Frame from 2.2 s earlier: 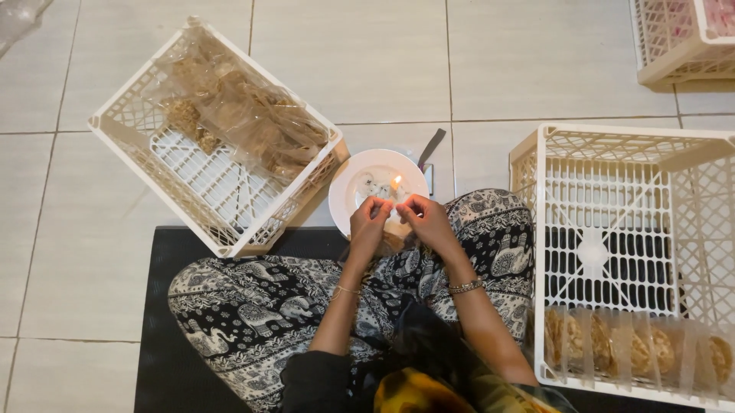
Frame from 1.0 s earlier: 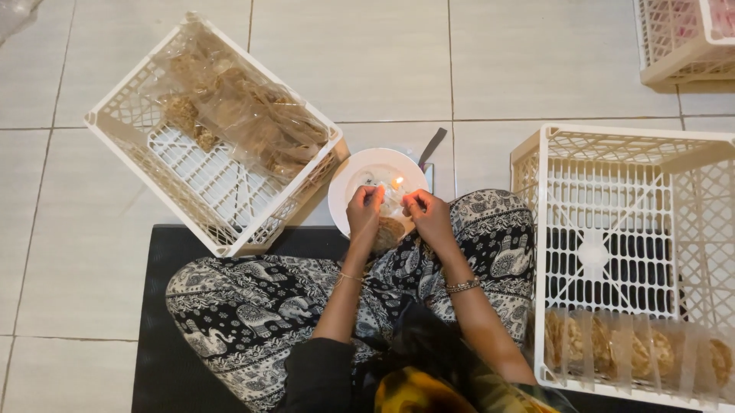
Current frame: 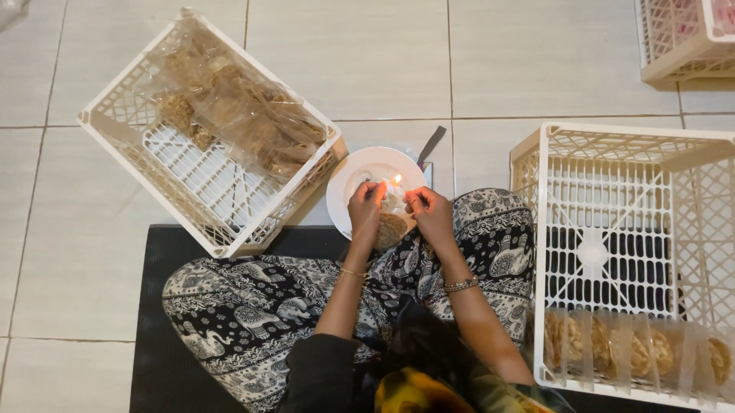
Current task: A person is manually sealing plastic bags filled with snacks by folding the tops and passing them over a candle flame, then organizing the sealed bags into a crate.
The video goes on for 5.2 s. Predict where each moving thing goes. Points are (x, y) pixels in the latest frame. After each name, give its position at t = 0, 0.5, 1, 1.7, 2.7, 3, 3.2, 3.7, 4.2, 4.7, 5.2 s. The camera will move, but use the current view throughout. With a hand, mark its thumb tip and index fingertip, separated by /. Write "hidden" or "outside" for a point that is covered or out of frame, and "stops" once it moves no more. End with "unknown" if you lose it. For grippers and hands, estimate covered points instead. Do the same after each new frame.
clear plastic bag of brown snacks: (392, 219) (394, 219) (393, 223) (393, 234) (390, 218) (392, 217) (391, 217) (389, 216) (384, 213) (385, 213) (393, 215)
left hand: (383, 183)/(384, 189) (386, 184)/(386, 189) (386, 190)/(386, 195) (399, 206)/(395, 212) (381, 186)/(383, 192) (382, 183)/(384, 190) (382, 184)/(384, 191) (377, 182)/(379, 189) (369, 179)/(370, 186) (369, 180)/(371, 185) (378, 183)/(380, 190)
right hand: (408, 193)/(405, 201) (410, 194)/(406, 202) (404, 203)/(404, 207) (398, 207)/(398, 210) (405, 198)/(404, 207) (407, 196)/(405, 206) (407, 195)/(405, 206) (410, 193)/(405, 204) (415, 191)/(407, 198) (414, 198)/(410, 203) (423, 203)/(417, 208)

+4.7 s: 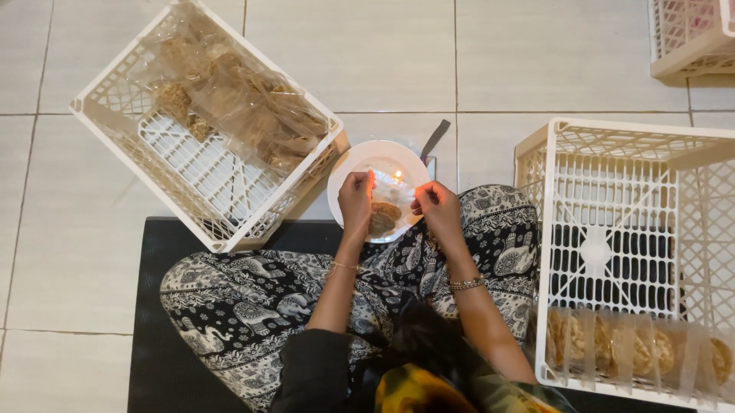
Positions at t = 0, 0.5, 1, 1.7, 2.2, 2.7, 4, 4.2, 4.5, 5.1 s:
clear plastic bag of brown snacks: (387, 206) (395, 209) (393, 209) (386, 206) (380, 207) (375, 206) (380, 224) (381, 224) (379, 224) (379, 219)
left hand: (371, 173)/(373, 178) (380, 176)/(382, 184) (378, 176)/(380, 183) (363, 172)/(366, 180) (354, 174)/(358, 180) (345, 173)/(351, 179) (377, 189)/(375, 194) (377, 192)/(375, 198) (374, 192)/(372, 198) (369, 188)/(369, 196)
right hand: (417, 192)/(413, 197) (426, 197)/(420, 202) (425, 195)/(420, 199) (419, 192)/(415, 195) (419, 192)/(414, 193) (417, 191)/(412, 194) (400, 209)/(398, 204) (399, 214)/(398, 200) stops

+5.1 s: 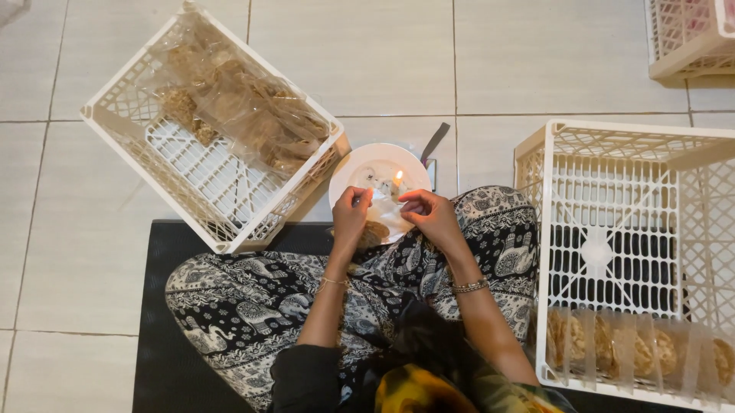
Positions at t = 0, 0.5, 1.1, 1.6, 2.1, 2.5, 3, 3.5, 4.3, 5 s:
clear plastic bag of brown snacks: (380, 221) (384, 217) (388, 214) (391, 212) (392, 212) (394, 212) (392, 211) (390, 210) (385, 209) (383, 216)
left hand: (370, 191)/(371, 199) (370, 184)/(373, 191) (375, 178)/(377, 188) (380, 176)/(380, 184) (380, 177)/(380, 184) (382, 177)/(382, 184) (379, 177)/(380, 184) (378, 176)/(378, 182) (367, 173)/(367, 180) (375, 182)/(376, 188)
right hand: (402, 216)/(400, 197) (400, 207)/(403, 200) (407, 199)/(407, 203) (409, 196)/(409, 202) (410, 195)/(410, 201) (411, 195)/(413, 201) (409, 195)/(410, 201) (409, 195)/(407, 199) (414, 192)/(408, 197) (400, 201)/(400, 208)

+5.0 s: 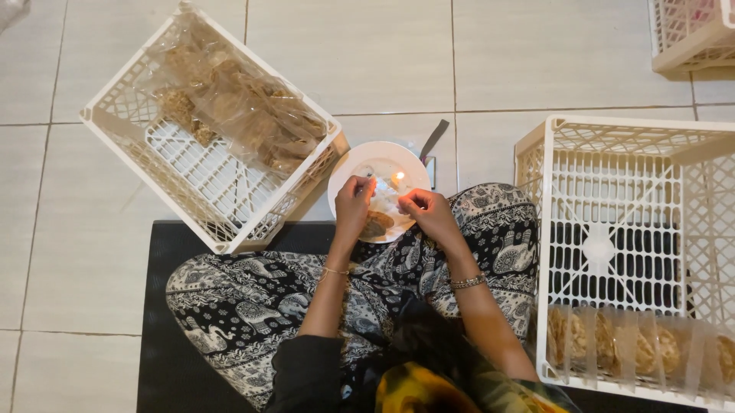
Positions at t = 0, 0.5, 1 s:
left hand: (374, 180)/(374, 186) (380, 187)/(380, 191) (385, 190)/(384, 196)

